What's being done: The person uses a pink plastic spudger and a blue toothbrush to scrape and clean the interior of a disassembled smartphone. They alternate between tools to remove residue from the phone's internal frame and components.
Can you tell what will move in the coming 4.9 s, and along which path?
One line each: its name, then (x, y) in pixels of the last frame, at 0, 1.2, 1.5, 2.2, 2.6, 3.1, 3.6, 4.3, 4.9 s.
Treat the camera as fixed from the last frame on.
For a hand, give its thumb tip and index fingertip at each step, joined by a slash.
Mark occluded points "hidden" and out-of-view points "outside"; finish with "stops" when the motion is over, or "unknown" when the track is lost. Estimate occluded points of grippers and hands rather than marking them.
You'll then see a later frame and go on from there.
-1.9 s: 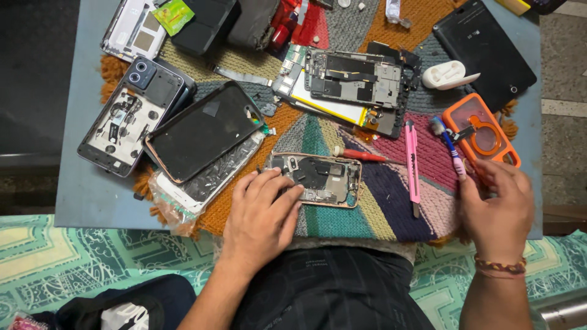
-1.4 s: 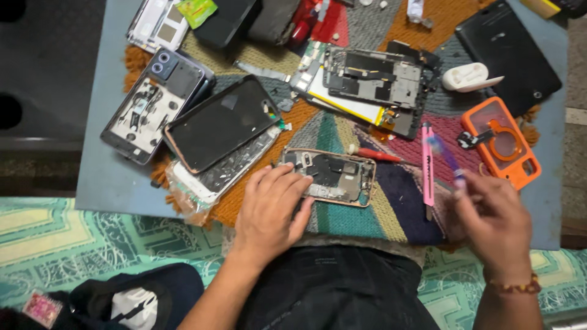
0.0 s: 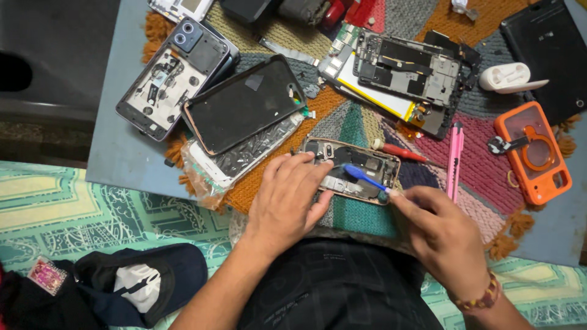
blue and pink toothbrush: (383, 189) (368, 201) (381, 204) (392, 194) (364, 184) (398, 255) (370, 225) (435, 186) (464, 160)
narrow phone logic board: (339, 185) (339, 185) (339, 185) (339, 185) (339, 185) (352, 216) (346, 193) (345, 190) (345, 188)
left hand: (331, 193)/(329, 163) (329, 195)/(329, 159) (330, 195)/(328, 158) (314, 210)/(310, 161) (302, 214)/(307, 197) (306, 217)/(310, 205) (307, 199)/(313, 182) (328, 206)/(330, 181) (324, 207)/(326, 169)
right hand: (409, 222)/(395, 200) (394, 226)/(374, 203) (403, 229)/(382, 203) (385, 211)/(387, 192) (362, 203)/(366, 186) (389, 224)/(382, 210) (385, 209)/(369, 193) (434, 201)/(444, 189) (441, 187)/(458, 170)

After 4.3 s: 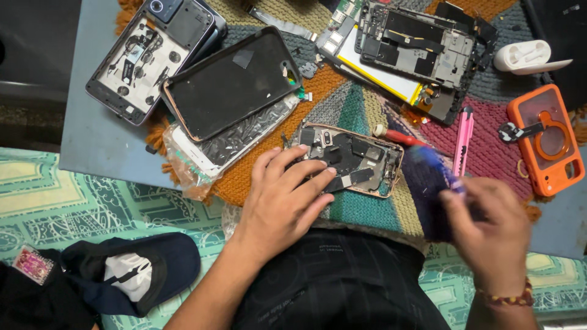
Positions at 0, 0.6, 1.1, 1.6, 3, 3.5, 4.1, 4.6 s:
blue and pink toothbrush: (449, 179) (485, 149) (480, 158) stops
pink utility knife: (461, 149) (465, 156) (482, 185) (388, 236) (376, 243) stops
left hand: (329, 199)/(332, 173) (325, 201)/(328, 160) (326, 198)/(329, 157) (328, 197)/(332, 155) stops
right hand: (446, 192)/(459, 180) (455, 176)/(476, 159) (472, 213)/(461, 202) (351, 225)/(365, 217) (349, 229)/(358, 227) (345, 225)/(360, 223) (350, 228)/(359, 223) (344, 224)/(359, 225)

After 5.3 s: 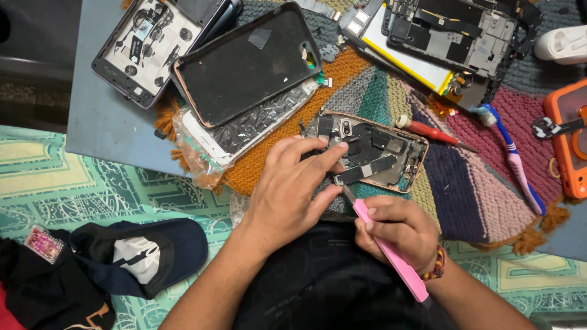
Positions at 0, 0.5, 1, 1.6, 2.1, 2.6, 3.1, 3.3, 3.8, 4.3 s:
right hand: (355, 221)/(371, 222) (355, 220)/(371, 222) (355, 221)/(372, 223) (367, 228)/(373, 218) (354, 219)/(371, 222) (354, 219)/(371, 223) (360, 226)/(373, 222) (369, 231)/(375, 220) (359, 213)/(374, 216) (369, 216)/(376, 213)

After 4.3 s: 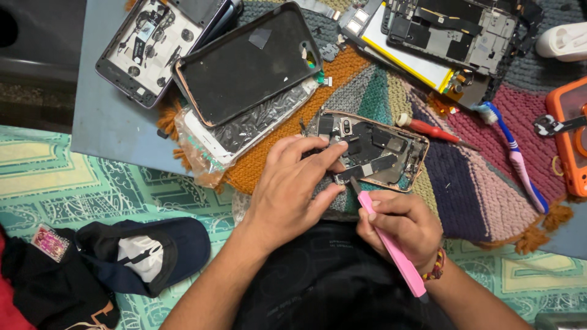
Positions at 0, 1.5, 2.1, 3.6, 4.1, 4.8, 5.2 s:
right hand: (370, 216)/(377, 214) (357, 210)/(374, 211) (354, 213)/(367, 213) (354, 214)/(364, 210) (351, 212)/(363, 212) (358, 206)/(375, 210) (353, 212)/(368, 215)

